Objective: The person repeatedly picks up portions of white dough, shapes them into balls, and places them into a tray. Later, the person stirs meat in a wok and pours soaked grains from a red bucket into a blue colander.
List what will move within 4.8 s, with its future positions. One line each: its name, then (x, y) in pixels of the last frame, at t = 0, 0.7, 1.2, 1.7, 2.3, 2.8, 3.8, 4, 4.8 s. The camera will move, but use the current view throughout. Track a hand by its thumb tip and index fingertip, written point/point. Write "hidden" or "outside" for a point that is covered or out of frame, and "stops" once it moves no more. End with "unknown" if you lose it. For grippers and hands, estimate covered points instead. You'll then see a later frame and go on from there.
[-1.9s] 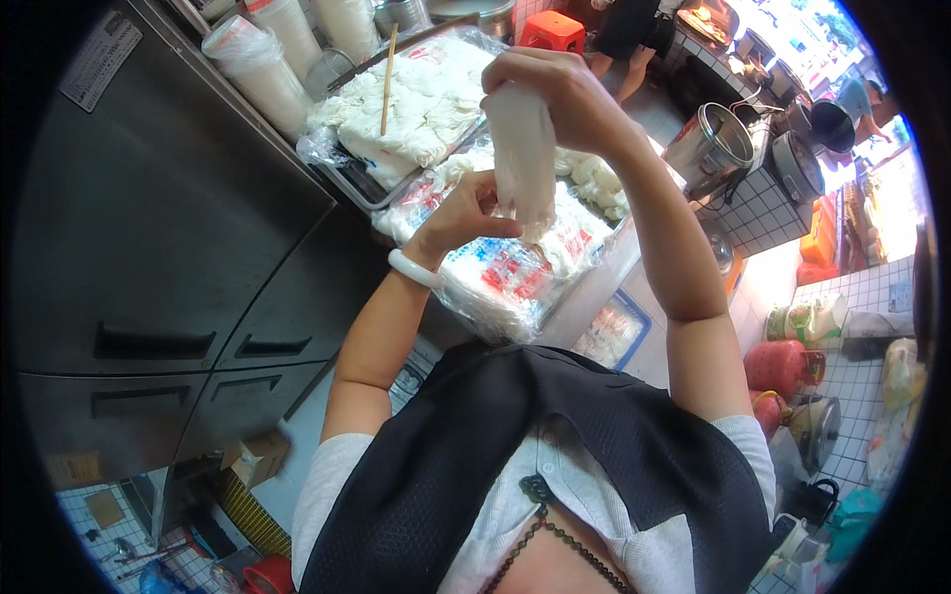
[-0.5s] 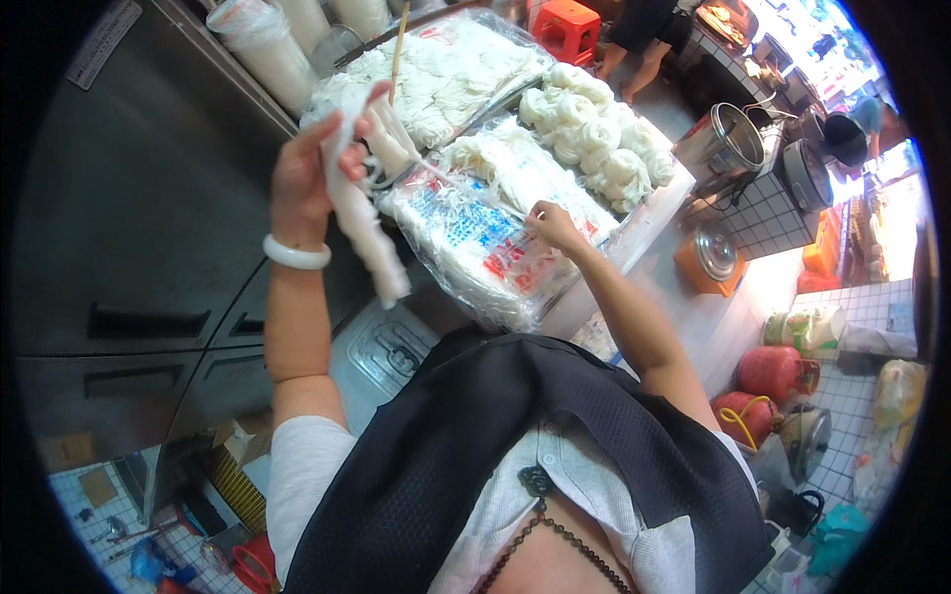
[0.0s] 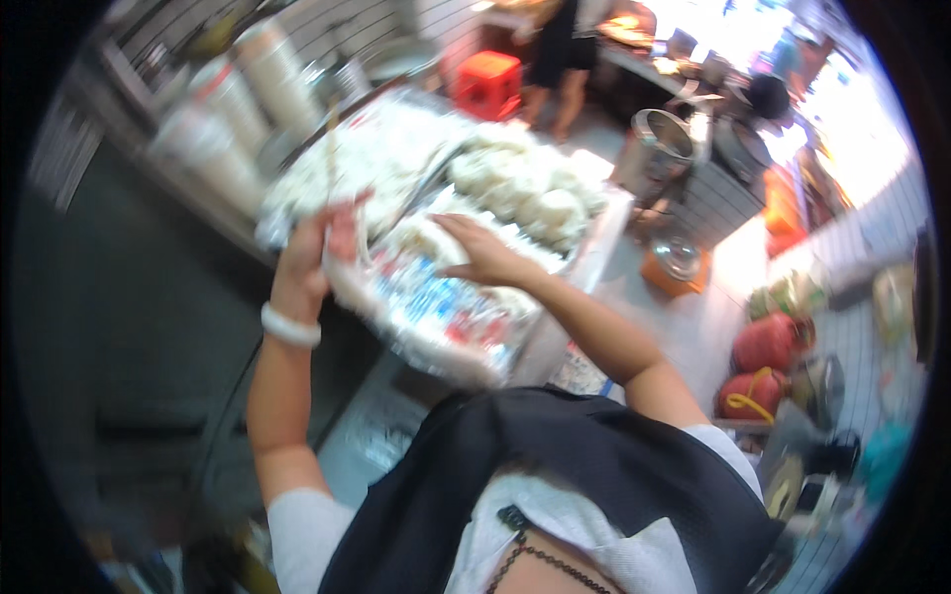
white noodle bundle: (351, 279) (476, 262) (445, 258) (471, 246) (484, 287) (482, 307) (432, 267) (478, 313) (501, 336)
left hand: (343, 204)/(368, 193) (471, 346)/(476, 348) (408, 200)/(422, 185) (460, 201)/(483, 207) (450, 248)/(508, 260) (487, 254)/(488, 261) (471, 300)/(452, 288) (497, 342)/(489, 350) (464, 291)/(499, 299)
right hand: (447, 271)/(434, 216) (481, 211)/(476, 196) (462, 299)/(462, 282) (470, 246)/(468, 244) (473, 232)/(483, 240) (457, 267)/(463, 218) (487, 302)/(486, 287) (489, 324)/(480, 309) (464, 346)/(445, 311)

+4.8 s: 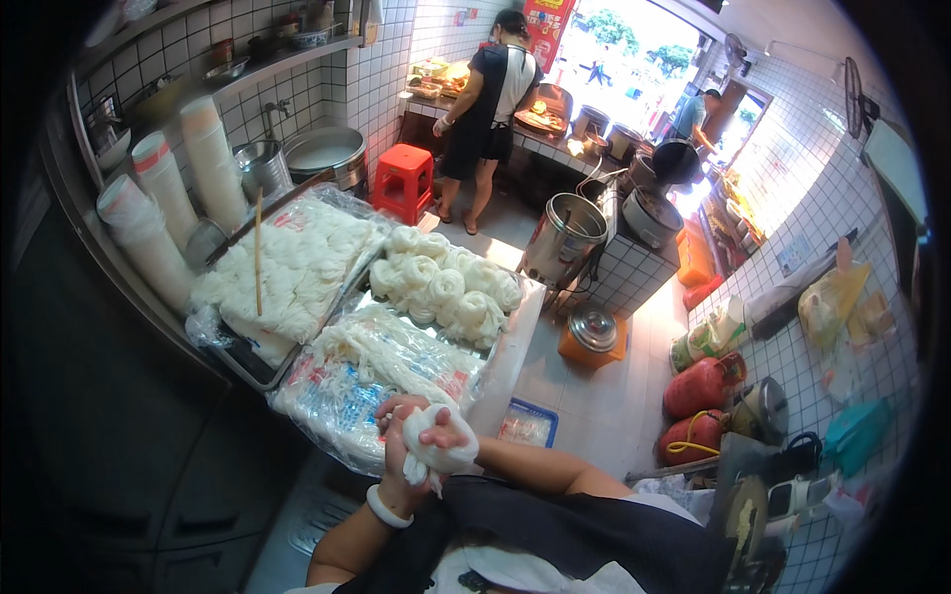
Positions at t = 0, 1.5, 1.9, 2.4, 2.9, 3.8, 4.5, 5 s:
white noodle bundle: (435, 441) (410, 416) (411, 403) (406, 407) (404, 409) (398, 407) (399, 395) (400, 369)
left hand: (395, 402)/(430, 409) (376, 390)/(405, 399) (384, 385)/(392, 384) (412, 401)/(396, 391) (413, 406)/(399, 397) (406, 406)/(384, 393) (401, 402)/(382, 388) (426, 398)/(380, 359)
right hand: (401, 453)/(377, 419) (419, 421)/(404, 414) (418, 412)/(411, 406) (415, 416)/(409, 409) (413, 421)/(408, 410) (404, 421)/(399, 409) (404, 403)/(407, 381) (399, 382)/(403, 352)

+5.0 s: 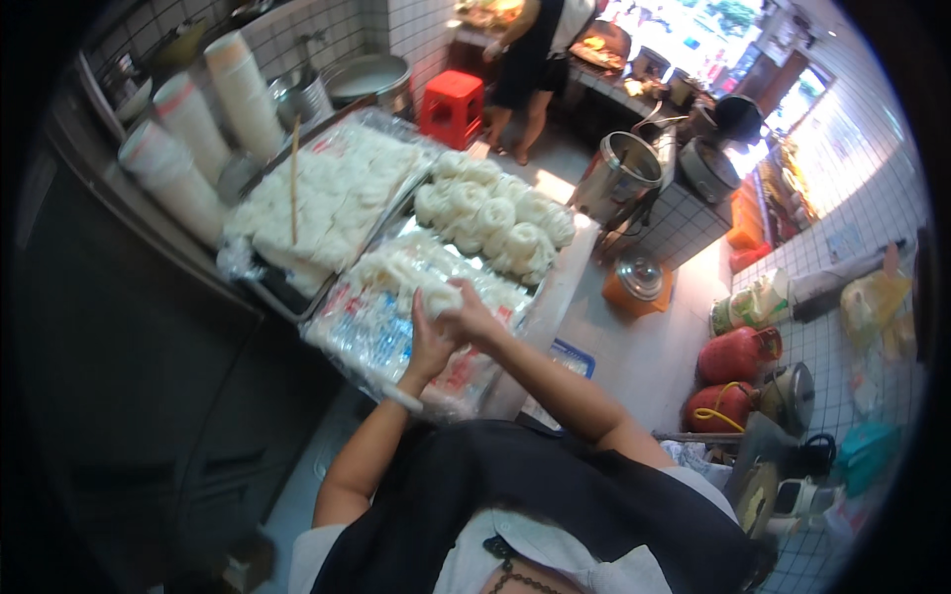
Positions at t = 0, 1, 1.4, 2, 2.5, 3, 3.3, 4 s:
white noodle bundle: (441, 301) (452, 202) (444, 186) hidden hidden hidden hidden hidden
white noodle bundle: hidden (445, 316) (445, 316) (443, 304) (469, 321) (435, 298) (429, 312) (434, 328)
left hand: (467, 334)/(421, 290) (444, 187)/(429, 163) (454, 198)/(438, 174) (421, 310)/(419, 305) (450, 328)/(439, 326) (396, 333)/(379, 301) (432, 308)/(446, 314) (438, 324)/(447, 320)
right hand: (440, 315)/(446, 283) (467, 213)/(464, 201) (459, 207)/(454, 193) (462, 332)/(476, 313) (456, 319)/(459, 296) (444, 311)/(453, 304) (436, 334)/(445, 312) (446, 326)/(443, 308)

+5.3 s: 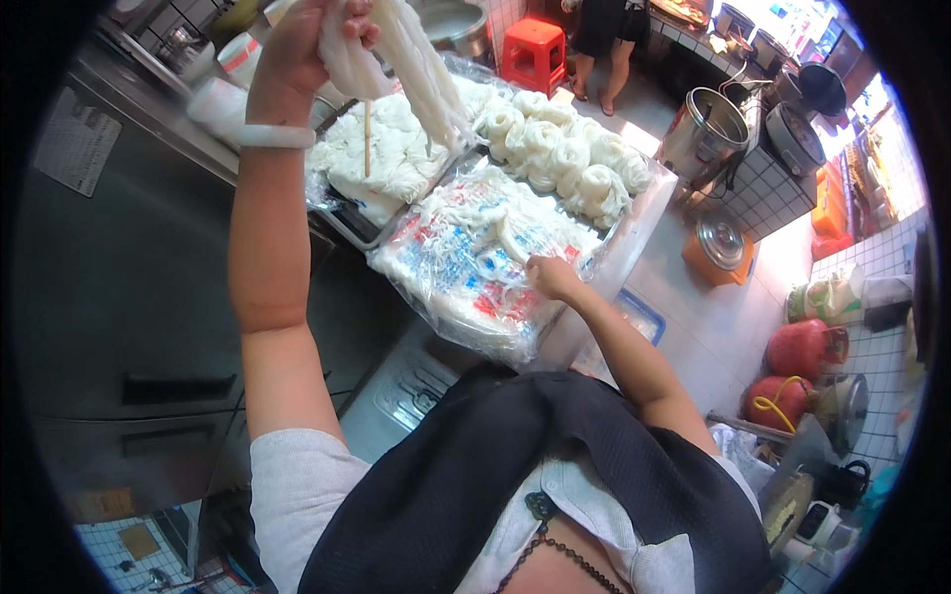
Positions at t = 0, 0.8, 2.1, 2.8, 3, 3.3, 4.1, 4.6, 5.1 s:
white noodle bundle: (389, 52) (643, 296) (764, 314) (645, 320) (625, 328) (621, 360) (536, 282) (498, 270) (495, 264)
left hand: outside (620, 288)/(657, 303) (785, 322)/(778, 304) (684, 333)/(677, 306) (664, 345)/(654, 312) (659, 371)/(645, 337) (555, 297)/(558, 276) (509, 275)/(510, 252) (524, 272)/(514, 236)
right hand: (534, 273)/(528, 267) (639, 306)/(632, 300) (779, 326)/(777, 322) (679, 342)/(670, 324) (653, 350)/(648, 340) (650, 370)/(641, 364) (575, 278)/(565, 267) (531, 256)/(517, 241) (513, 256)/(507, 235)

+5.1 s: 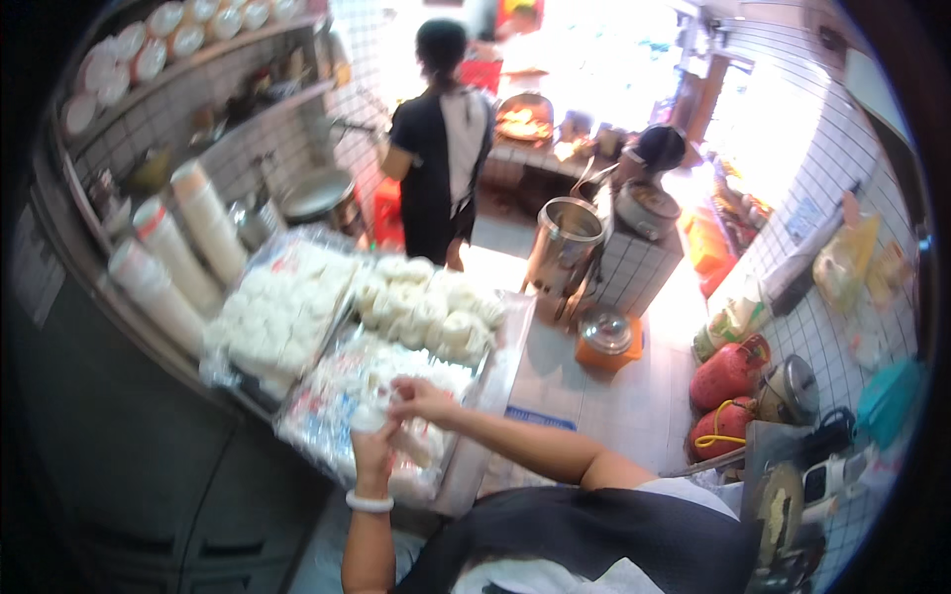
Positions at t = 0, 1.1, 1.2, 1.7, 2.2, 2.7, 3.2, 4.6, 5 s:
white noodle bundle: (377, 419) (375, 413) (372, 410) (311, 415) (257, 449) (354, 413) (269, 419) (421, 415) (393, 412)
left hand: (400, 421)/(386, 392) (392, 417)/(385, 396) (380, 415)/(379, 401) (271, 401)/(293, 386) (231, 406)/(249, 390) (357, 393)/(362, 387) (242, 380)/(259, 369) (434, 410)/(434, 382) (399, 398)/(397, 370)
right hand: (390, 409)/(383, 392) (395, 402)/(381, 389) (398, 399)/(384, 385) (414, 392)/(404, 392) (410, 392)/(409, 398) (358, 393)/(355, 388) (390, 394)/(396, 391) (410, 395)/(401, 380) (424, 423)/(395, 372)

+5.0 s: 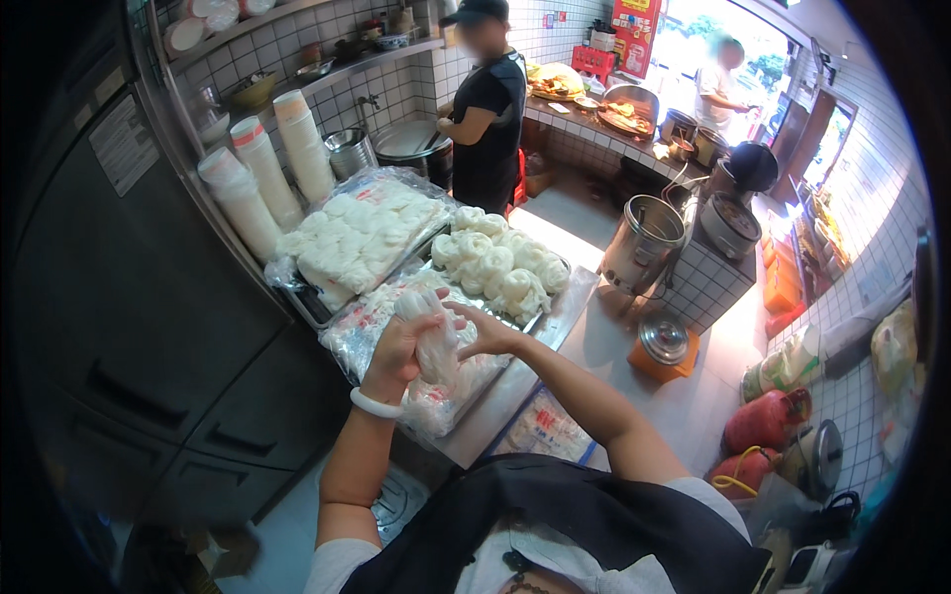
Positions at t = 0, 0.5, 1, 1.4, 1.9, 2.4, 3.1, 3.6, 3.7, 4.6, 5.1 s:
white noodle bundle: (429, 330) (419, 318) (437, 324) (438, 350) (351, 328) (257, 222) (364, 309) (409, 301) (396, 296) (376, 360) (395, 344)
left hand: (438, 316)/(445, 293) (439, 314)/(436, 291) (455, 328)/(452, 305) (432, 323)/(443, 322) (341, 279)/(358, 275) (237, 160)/(255, 156) (365, 240)/(384, 243) (411, 351)/(430, 346) (396, 315)/(417, 308) (381, 326)/(395, 325) (394, 319)/(409, 326)
right hand: (458, 359)/(446, 305) (448, 324)/(442, 319) (455, 337)/(459, 335) (467, 318)/(465, 315) (451, 319)/(459, 320) (465, 354)/(464, 350) (435, 332)/(437, 314) (400, 274)/(409, 264) (410, 287)/(416, 275) (465, 357)/(467, 350) (412, 312)/(405, 319)

